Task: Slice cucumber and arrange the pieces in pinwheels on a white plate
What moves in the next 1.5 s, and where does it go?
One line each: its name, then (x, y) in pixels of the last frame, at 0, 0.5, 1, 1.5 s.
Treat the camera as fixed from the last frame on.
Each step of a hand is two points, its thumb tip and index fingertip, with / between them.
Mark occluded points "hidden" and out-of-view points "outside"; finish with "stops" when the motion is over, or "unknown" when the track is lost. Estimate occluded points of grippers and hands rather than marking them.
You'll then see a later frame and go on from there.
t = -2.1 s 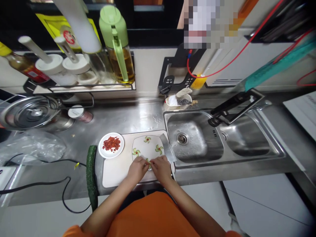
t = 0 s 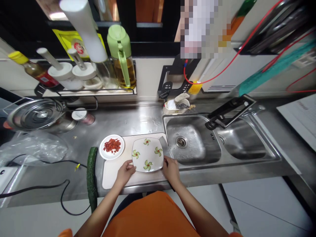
right hand: (166, 161)/(163, 157) (166, 159)/(162, 156) (162, 156)/(162, 155) (155, 157)/(156, 151)

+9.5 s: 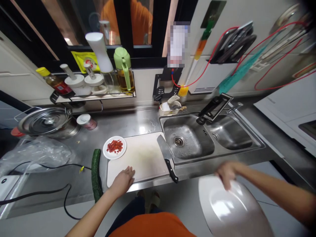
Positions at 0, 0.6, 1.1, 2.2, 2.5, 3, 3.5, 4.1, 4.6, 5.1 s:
empty white square plate: (231, 207) (144, 125) stops
long green cucumber: (96, 175) (96, 175) (96, 175) (95, 175) (119, 163) (135, 165) (136, 162) (138, 160) stops
black-handled kitchen knife: (167, 157) (167, 157) (167, 157) (165, 148) (165, 148) (165, 149) (153, 154) (152, 157) (153, 160) (153, 160)
left hand: (132, 178)/(135, 173) (132, 175)/(135, 172) (132, 174)/(136, 171) (95, 164)/(89, 163) (121, 165)/(121, 157) (137, 164)/(138, 154) (145, 157)/(146, 151) stops
right hand: (209, 153)/(210, 153) (149, 126)/(151, 125) (147, 127)/(150, 126) (162, 157)/(162, 153) (164, 156)/(165, 151) (167, 159)/(165, 152) (162, 164)/(155, 156) (165, 168)/(157, 161) (166, 175)/(158, 165) (167, 175)/(159, 167)

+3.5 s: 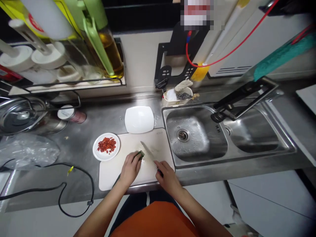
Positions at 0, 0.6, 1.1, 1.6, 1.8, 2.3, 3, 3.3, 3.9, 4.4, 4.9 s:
black-handled kitchen knife: (151, 156) (149, 159) (150, 164) (150, 163) (150, 163) (149, 162) (145, 156) (147, 155) (150, 162) (149, 162) (148, 158)
right hand: (160, 171)/(153, 161) (163, 178)/(155, 167) (164, 186)/(156, 172) (165, 188)/(156, 175) (165, 185)/(156, 175) (163, 183)/(154, 171) (156, 169)/(151, 166) (157, 170)/(151, 164) (164, 184)/(155, 172) (163, 181)/(155, 172) (161, 175)/(153, 169)

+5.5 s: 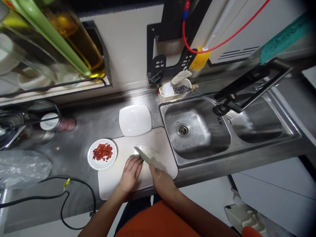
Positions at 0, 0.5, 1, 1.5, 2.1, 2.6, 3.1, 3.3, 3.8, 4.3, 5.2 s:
black-handled kitchen knife: (146, 158) (150, 166) (150, 166) (148, 164) (146, 159) (151, 158) (150, 167) (150, 166) (150, 165) (146, 160) (150, 166)
round cucumber slice: hidden hidden hidden hidden (144, 156) (152, 150) stops
right hand: (157, 172)/(151, 168) (166, 187)/(157, 177) (167, 188)/(157, 178) (165, 185)/(156, 177) (156, 172)/(150, 170) (164, 176)/(156, 168) (165, 186)/(157, 177) (165, 186)/(157, 178) (165, 186)/(156, 177) (159, 175)/(153, 172) (165, 185)/(157, 177)

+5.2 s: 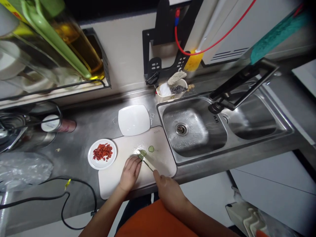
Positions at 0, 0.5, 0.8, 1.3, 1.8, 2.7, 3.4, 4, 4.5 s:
black-handled kitchen knife: (149, 164) (149, 165) (149, 165) (146, 160) (146, 158) (149, 165) (147, 162) (147, 158) (148, 164)
right hand: (164, 181)/(156, 174) (164, 183)/(157, 176) (165, 185)/(156, 177) (159, 175)/(152, 172) (157, 172)/(151, 167) (162, 183)/(156, 176) (161, 180)/(154, 174) (158, 173)/(152, 167) (162, 181)/(155, 176)

